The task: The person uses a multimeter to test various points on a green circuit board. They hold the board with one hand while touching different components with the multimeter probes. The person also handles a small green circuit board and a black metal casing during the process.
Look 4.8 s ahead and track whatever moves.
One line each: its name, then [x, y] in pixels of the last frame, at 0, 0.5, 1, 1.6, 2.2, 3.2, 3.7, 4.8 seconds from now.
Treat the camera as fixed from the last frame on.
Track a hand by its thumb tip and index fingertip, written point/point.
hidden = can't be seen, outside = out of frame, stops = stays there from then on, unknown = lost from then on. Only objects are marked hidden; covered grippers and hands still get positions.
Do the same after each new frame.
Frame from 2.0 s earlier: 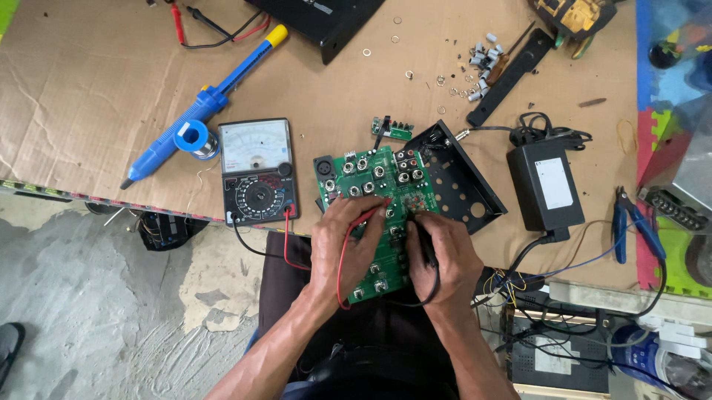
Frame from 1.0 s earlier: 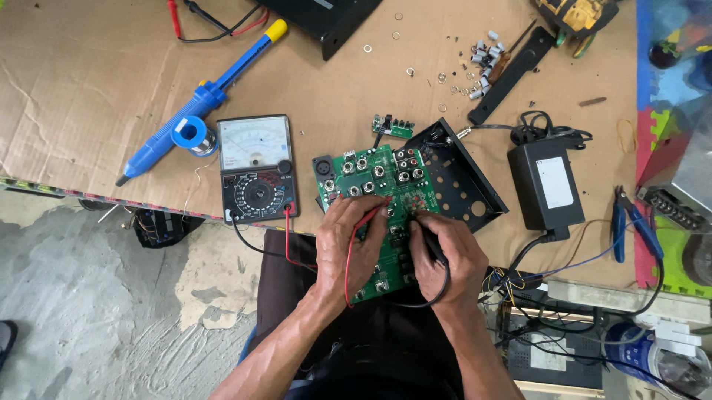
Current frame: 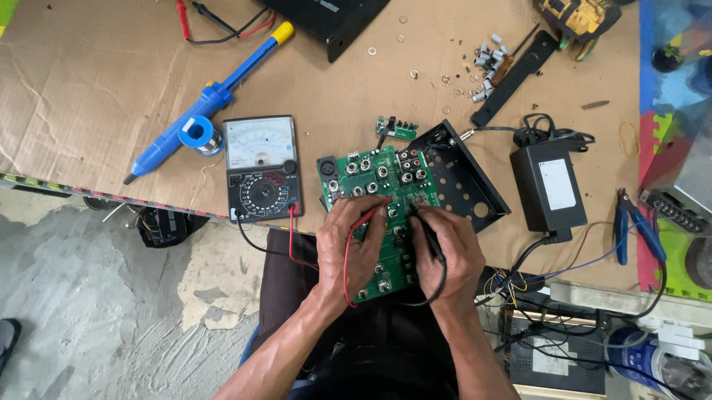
large green circuit board: [380, 224] [380, 224] [380, 224] [380, 224] [380, 224] [402, 219] [396, 181] [350, 182]
red multimeter probe: [368, 216] [369, 215] [370, 217] [369, 216] [323, 297] [335, 280] [294, 231] hidden
black multimeter probe: [429, 233] [432, 237] [437, 244] [445, 245] [464, 260] [497, 267] [411, 275] [449, 262]
black perforated metal casing: [451, 193] [451, 193] [451, 193] [451, 193] [451, 193] [451, 193] [420, 215] [456, 198]
left hand: [383, 210]/[384, 201] [386, 209]/[387, 201] [388, 209]/[388, 202] [385, 211]/[386, 202] [337, 276]/[332, 250] [371, 262]/[358, 234] [325, 198]/[322, 213] [284, 204]/[297, 185]
right hand: [412, 215]/[417, 213] [414, 221]/[421, 220] [420, 221]/[425, 218] [425, 222]/[428, 221] [443, 262]/[458, 241] [481, 255]/[479, 229] [368, 312]/[400, 277] [430, 279]/[438, 265]

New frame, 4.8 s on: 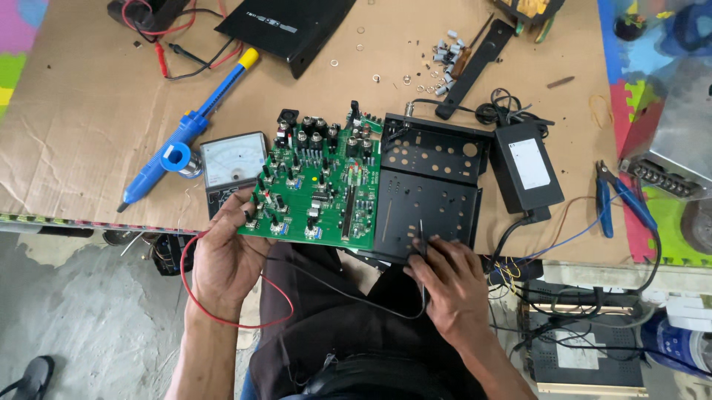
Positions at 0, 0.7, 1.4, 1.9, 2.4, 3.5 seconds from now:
large green circuit board: [317, 183] [339, 196] [345, 201] stops
red multimeter probe: hidden hidden [267, 270] [296, 280] [338, 325] [319, 351]
black multimeter probe: [423, 250] [473, 242] [440, 259] [408, 242] [365, 365] [314, 349]
black perforated metal casing: [428, 189] [450, 184] [454, 179] stops
left hand: [249, 209]/[262, 190] [285, 240]/[287, 221] [292, 250]/[291, 226] [301, 266]/[298, 238] [364, 349]/[377, 307] [341, 308]/[349, 308]
right hand: [407, 270]/[411, 254] [458, 257]/[462, 246] [411, 286]/[420, 263] [404, 255]/[390, 247] [360, 363]/[349, 349] [609, 339]/[583, 359]

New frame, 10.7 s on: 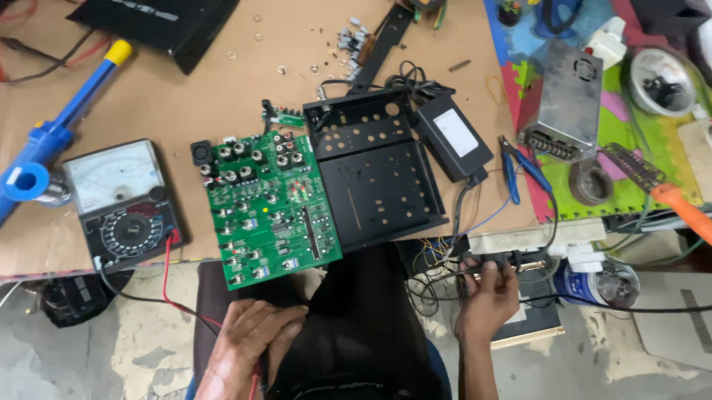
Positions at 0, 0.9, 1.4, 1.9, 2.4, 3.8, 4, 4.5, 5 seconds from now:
red multimeter probe: [257, 372] [223, 385] [202, 390] outside [198, 325] [200, 302] [201, 300] [204, 299] [199, 301]
black multimeter probe: [265, 361] [230, 377] [210, 375] [236, 384] [200, 314] [194, 289] stops
black power cord with plug: [492, 264] [484, 264] [488, 263] [495, 273] [456, 273] [456, 273] [456, 273] hidden hidden
left hand: [299, 325]/[307, 311] [260, 331]/[268, 313] [242, 329]/[248, 314] [270, 338]/[271, 319] [206, 280]/[206, 266] [225, 270]/[237, 261] stops
right hand: [493, 265]/[501, 259] [494, 256]/[495, 255] [496, 255]/[499, 258] [501, 281]/[522, 277] [290, 284]/[272, 272] [296, 297]/[303, 310] [301, 281]/[323, 199] [295, 276]/[300, 218] [300, 277]/[304, 215]

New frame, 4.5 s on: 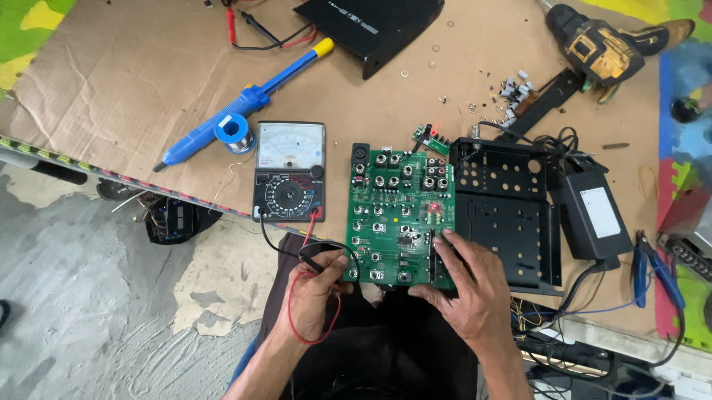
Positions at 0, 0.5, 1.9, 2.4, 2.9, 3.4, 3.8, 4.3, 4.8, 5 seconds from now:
right hand: [409, 290]/[437, 241] [416, 293]/[441, 239] [463, 145]/[460, 141] stops

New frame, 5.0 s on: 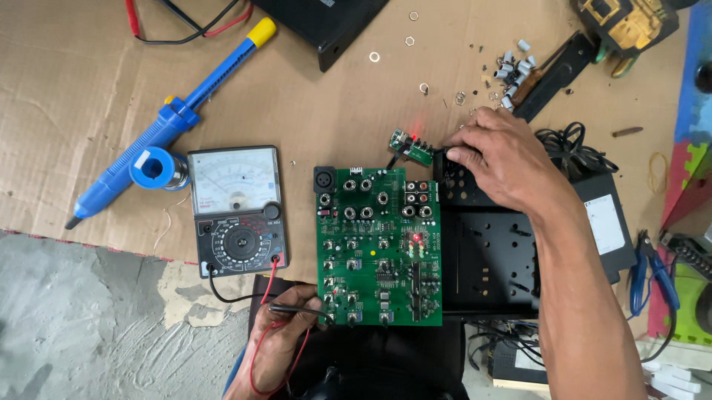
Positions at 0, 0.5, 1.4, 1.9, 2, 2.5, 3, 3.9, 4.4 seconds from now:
red multimeter probe: [278, 324] [277, 322] outside hidden hidden hidden hidden hidden hidden
black multimeter probe: [286, 309] [285, 309] outside hidden hidden hidden hidden hidden hidden
left hand: [319, 301]/[330, 296] [320, 302]/[331, 298] [351, 360]/[347, 346] [349, 332]/[381, 311] [349, 333]/[383, 311] [351, 334]/[381, 311] [364, 335]/[382, 315] [361, 333]/[384, 310] [385, 325]/[384, 303]

